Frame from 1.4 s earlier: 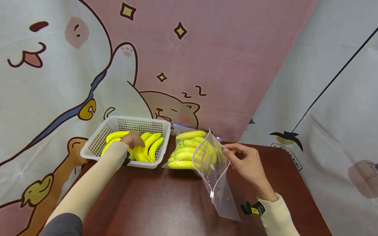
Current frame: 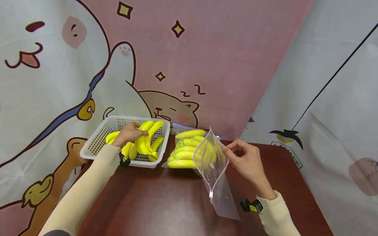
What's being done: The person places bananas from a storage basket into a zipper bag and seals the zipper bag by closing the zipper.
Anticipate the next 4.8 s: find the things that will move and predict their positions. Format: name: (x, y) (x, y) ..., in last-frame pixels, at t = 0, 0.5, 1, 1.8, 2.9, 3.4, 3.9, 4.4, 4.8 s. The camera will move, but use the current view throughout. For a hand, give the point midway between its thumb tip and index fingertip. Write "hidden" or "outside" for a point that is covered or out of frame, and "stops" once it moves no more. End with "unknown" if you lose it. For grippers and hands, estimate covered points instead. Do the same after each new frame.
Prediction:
clear zipper bag: (215, 172) (218, 172) (216, 172) (215, 175) (221, 179) (221, 179) (219, 179) stops
bunch of yellow bananas: (147, 138) (148, 133) (154, 133) (176, 139) (190, 157) (188, 158) stops
left hand: (147, 130) (149, 125) (161, 124) (185, 128) (196, 147) (197, 152) (196, 154) (195, 152) (199, 152)
right hand: (229, 151) (228, 150) (225, 150) (221, 151) (221, 148) (225, 147) (226, 147) (223, 148) (220, 150)

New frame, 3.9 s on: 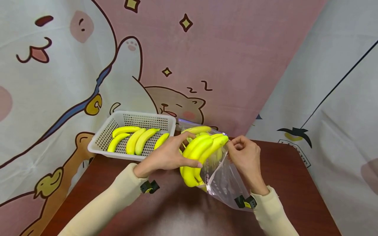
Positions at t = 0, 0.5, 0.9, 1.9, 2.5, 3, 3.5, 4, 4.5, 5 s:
clear zipper bag: (226, 177) (225, 177) (225, 179) (217, 175) (218, 173) (219, 173) (232, 170) (236, 161) (233, 162) (234, 164)
bunch of yellow bananas: (198, 159) (199, 157) (201, 158) (204, 164) (227, 189) (224, 192) (229, 187) (232, 174) (234, 177) (233, 179)
left hand: (203, 151) (202, 149) (206, 149) (210, 147) (201, 149) (206, 158) (216, 151) (219, 156) (215, 156) (195, 140)
right hand: (234, 145) (230, 146) (227, 147) (217, 149) (229, 143) (229, 151) (259, 161) (266, 148) (259, 146) (260, 146)

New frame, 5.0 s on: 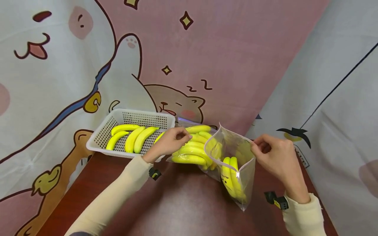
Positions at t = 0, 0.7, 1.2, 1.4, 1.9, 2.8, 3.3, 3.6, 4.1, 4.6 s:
small yellow banana: (158, 138) (158, 138) (158, 138) (158, 138) (158, 138) (158, 142) (160, 137) (163, 135) (168, 129) (176, 127)
left hand: (195, 139) (175, 125) (167, 132) (166, 136) (163, 141) (165, 138) (166, 131) (167, 128) (170, 122) (177, 120)

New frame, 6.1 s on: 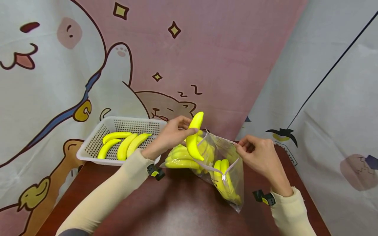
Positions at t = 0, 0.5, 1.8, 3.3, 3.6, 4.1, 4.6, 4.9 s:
clear zipper bag: (221, 167) (222, 168) (220, 172) (219, 174) stops
small yellow banana: (193, 136) (196, 150) (213, 162) (213, 171) stops
left hand: (199, 127) (205, 139) (214, 151) (167, 130) (155, 129) (145, 131) (142, 139) (141, 142)

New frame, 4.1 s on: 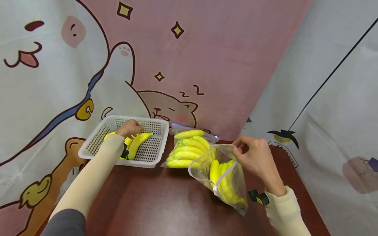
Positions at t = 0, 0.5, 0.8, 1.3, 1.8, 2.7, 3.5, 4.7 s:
long yellow banana: (136, 144) (136, 144) (136, 144) (136, 144) (138, 144) (147, 135) (156, 131) (178, 147)
left hand: (146, 130) (143, 139) (142, 142) (142, 143) (143, 143) (152, 132) (160, 129) (185, 144)

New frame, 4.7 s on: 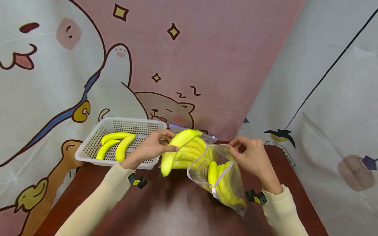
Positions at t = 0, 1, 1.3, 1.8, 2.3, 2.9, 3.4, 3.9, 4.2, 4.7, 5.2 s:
long yellow banana: (174, 148) (193, 160) (199, 160) (205, 163) (216, 169) stops
left hand: (182, 145) (202, 156) (205, 156) (210, 155) (217, 160) (202, 149) (186, 139) (167, 131) (157, 131) (138, 134) (129, 138)
right hand: (234, 148) (231, 151) (227, 153) (224, 155) (224, 154) (227, 152) (227, 152) stops

